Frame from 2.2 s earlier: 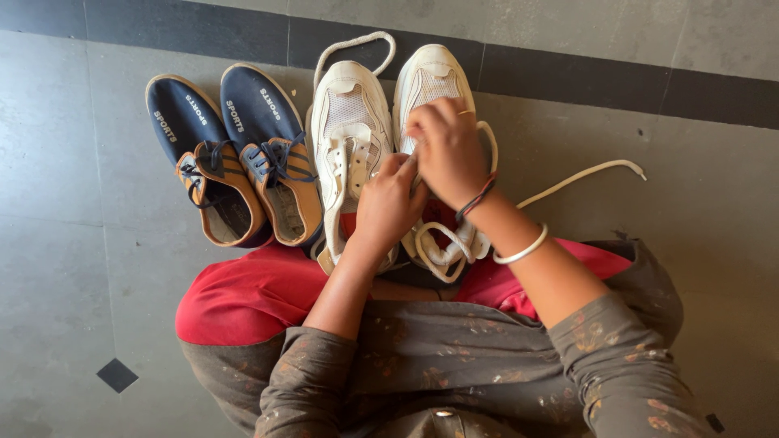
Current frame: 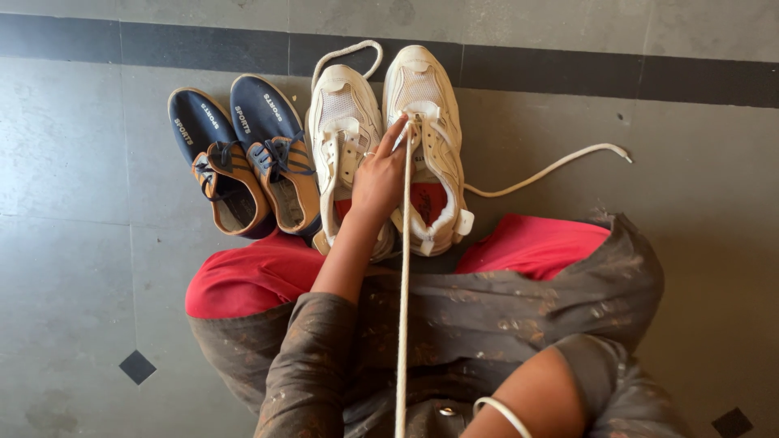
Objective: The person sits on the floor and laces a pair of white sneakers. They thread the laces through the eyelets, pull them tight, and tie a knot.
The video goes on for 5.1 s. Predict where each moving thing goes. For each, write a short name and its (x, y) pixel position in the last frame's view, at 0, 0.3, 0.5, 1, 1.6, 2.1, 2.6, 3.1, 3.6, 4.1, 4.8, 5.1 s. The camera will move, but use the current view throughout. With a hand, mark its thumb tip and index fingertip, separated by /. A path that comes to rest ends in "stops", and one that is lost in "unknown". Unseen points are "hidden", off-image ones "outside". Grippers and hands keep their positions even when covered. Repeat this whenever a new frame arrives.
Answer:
white shoelace: hidden hidden (407, 242) (430, 242) (421, 223) (436, 271) (437, 344) (471, 381) (475, 367) (426, 298) (428, 273) (427, 266)
left hand: (398, 162)/(406, 136) (401, 164)/(405, 139) (406, 162)/(407, 136) (411, 239)/(414, 219) (430, 270)/(415, 235) (436, 316)/(438, 290) (440, 423)/(450, 401) outside/(449, 437) outside outside outside outside

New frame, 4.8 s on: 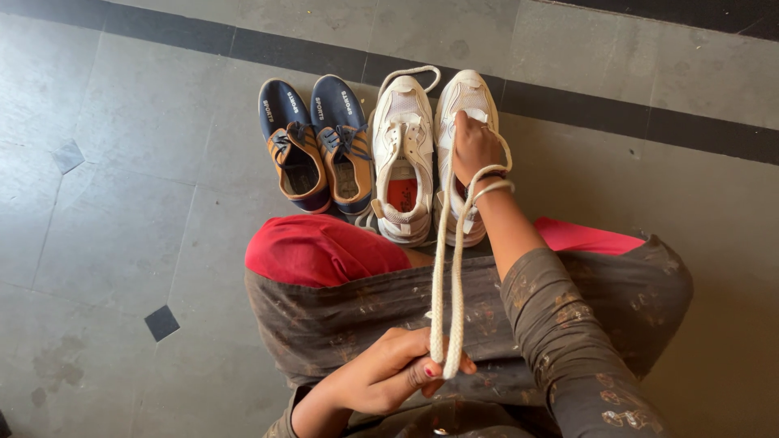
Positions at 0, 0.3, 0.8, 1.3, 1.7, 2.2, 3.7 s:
white shoelace: (458, 237) (458, 230) (466, 222) (472, 234) (474, 235) (459, 230) (462, 284)
left hand: (443, 366)/(467, 367) (442, 359)/(470, 363) (441, 357)/(469, 359) (446, 363)/(477, 362) (446, 358)/(477, 355) (444, 350)/(472, 349) outside
right hand: (461, 134)/(460, 123) (466, 120)/(470, 117) (487, 114)/(488, 111) (454, 145)/(458, 126) (466, 128)/(467, 130) (461, 135)/(463, 132) (435, 210)/(437, 184)

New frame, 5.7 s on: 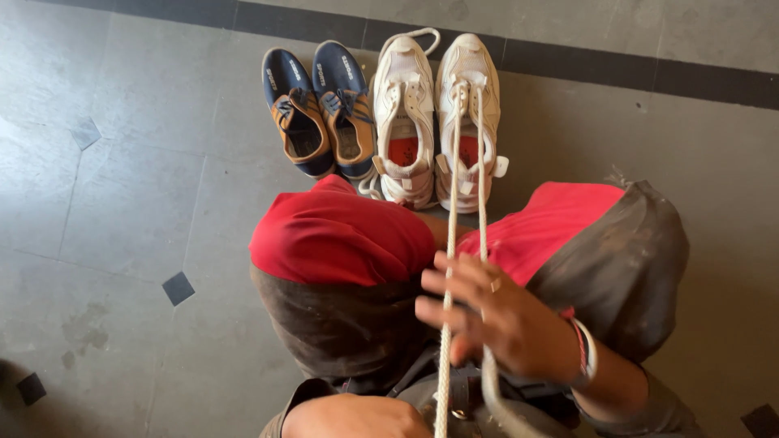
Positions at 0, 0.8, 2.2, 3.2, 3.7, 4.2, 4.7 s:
white shoelace: (469, 225) (430, 90) (437, 87) (439, 103) (439, 102) (438, 107) (437, 100)
right hand: (451, 349)/(429, 308) (584, 92)/(586, 92) (550, 64)/(550, 66) (473, 108)/(477, 108) (469, 113)/(471, 110) (466, 116)/(467, 110) (459, 107)/(462, 107)

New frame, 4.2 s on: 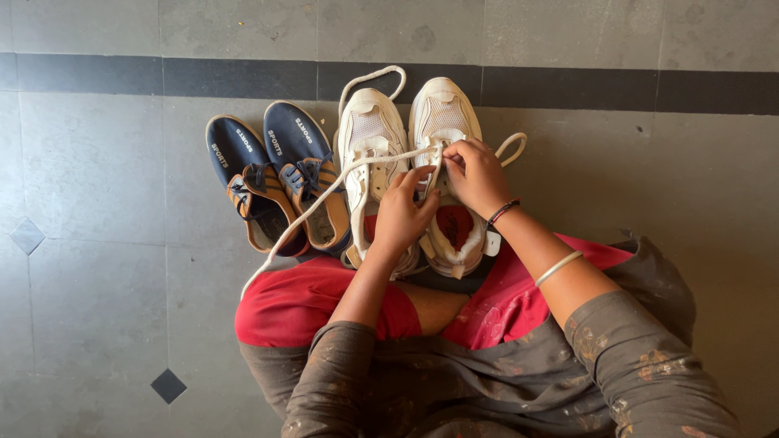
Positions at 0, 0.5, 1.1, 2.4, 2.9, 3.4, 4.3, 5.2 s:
white shoelace: (414, 153) (411, 152) (406, 154) (418, 157) (414, 159) (415, 156) (400, 173) (388, 158)
left hand: (435, 192)/(429, 167) (440, 197)/(433, 170) (438, 202)/(435, 181) (410, 184)/(411, 183) (392, 168)/(392, 180) (426, 182)/(416, 163) (359, 167)/(372, 177) (419, 187)/(416, 175)
right hand: (446, 161)/(447, 155) (437, 159)/(441, 157) (426, 154)/(431, 151) (450, 217)/(449, 200) (487, 160)/(493, 138) (471, 160)/(474, 139) (454, 201)/(453, 161) (453, 198)/(460, 158)

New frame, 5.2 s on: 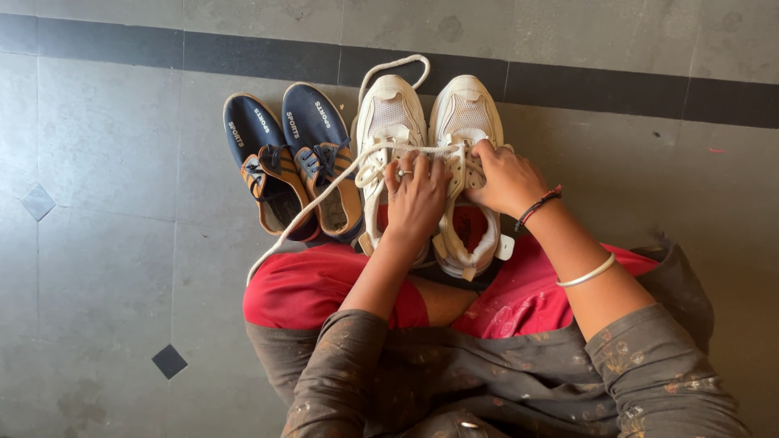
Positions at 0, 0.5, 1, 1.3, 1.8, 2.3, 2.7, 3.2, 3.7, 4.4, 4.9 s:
white shoelace: (408, 150) (419, 152) (420, 149) (420, 149) (422, 151) (422, 149) (427, 154) (395, 185) (391, 186) (410, 171) (405, 149)
left hand: (436, 181)/(434, 168) (425, 194)/(417, 209) (449, 174)/(435, 164) (434, 177)/(431, 182) (406, 173)/(393, 159) (420, 179)/(427, 181) (394, 216)/(402, 224) (310, 188)/(312, 192) (316, 190)/(314, 182) (395, 170)/(378, 111) (383, 170)/(341, 110)
right hand: (470, 194)/(479, 154) (469, 197)/(479, 154) (471, 196)/(483, 154) (470, 195)/(495, 143) (471, 196)/(489, 142) (466, 195)/(488, 143) (472, 195)/(488, 144) (474, 196)/(490, 145) (474, 197)/(490, 146) (428, 229)/(429, 161) (401, 251)/(394, 199)

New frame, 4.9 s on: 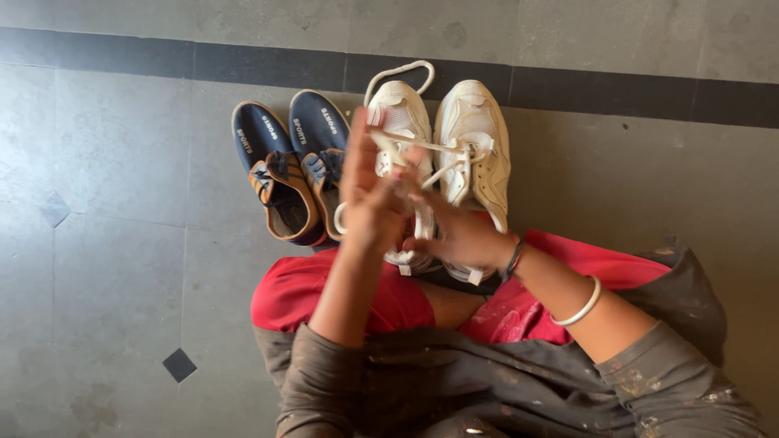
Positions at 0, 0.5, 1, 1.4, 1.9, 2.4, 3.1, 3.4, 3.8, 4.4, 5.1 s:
left hand: (394, 168)/(355, 110) (335, 131)/(298, 107) (462, 192)/(479, 168) (458, 169)/(460, 159) (469, 170)/(465, 165) (481, 169)/(475, 166) (490, 167)/(483, 165) (492, 171)/(478, 157) (485, 173)/(471, 148) (483, 171)/(473, 146) (481, 169)/(475, 142)
right hand: (410, 249)/(405, 198) (502, 207)/(483, 213) (479, 180)/(484, 179) (490, 176)/(512, 157) (493, 173)/(498, 163) (505, 170)/(496, 163) (503, 160)/(497, 164) (514, 158)/(515, 157) (559, 131)/(564, 119) (534, 151)/(537, 153) (522, 166)/(515, 159)

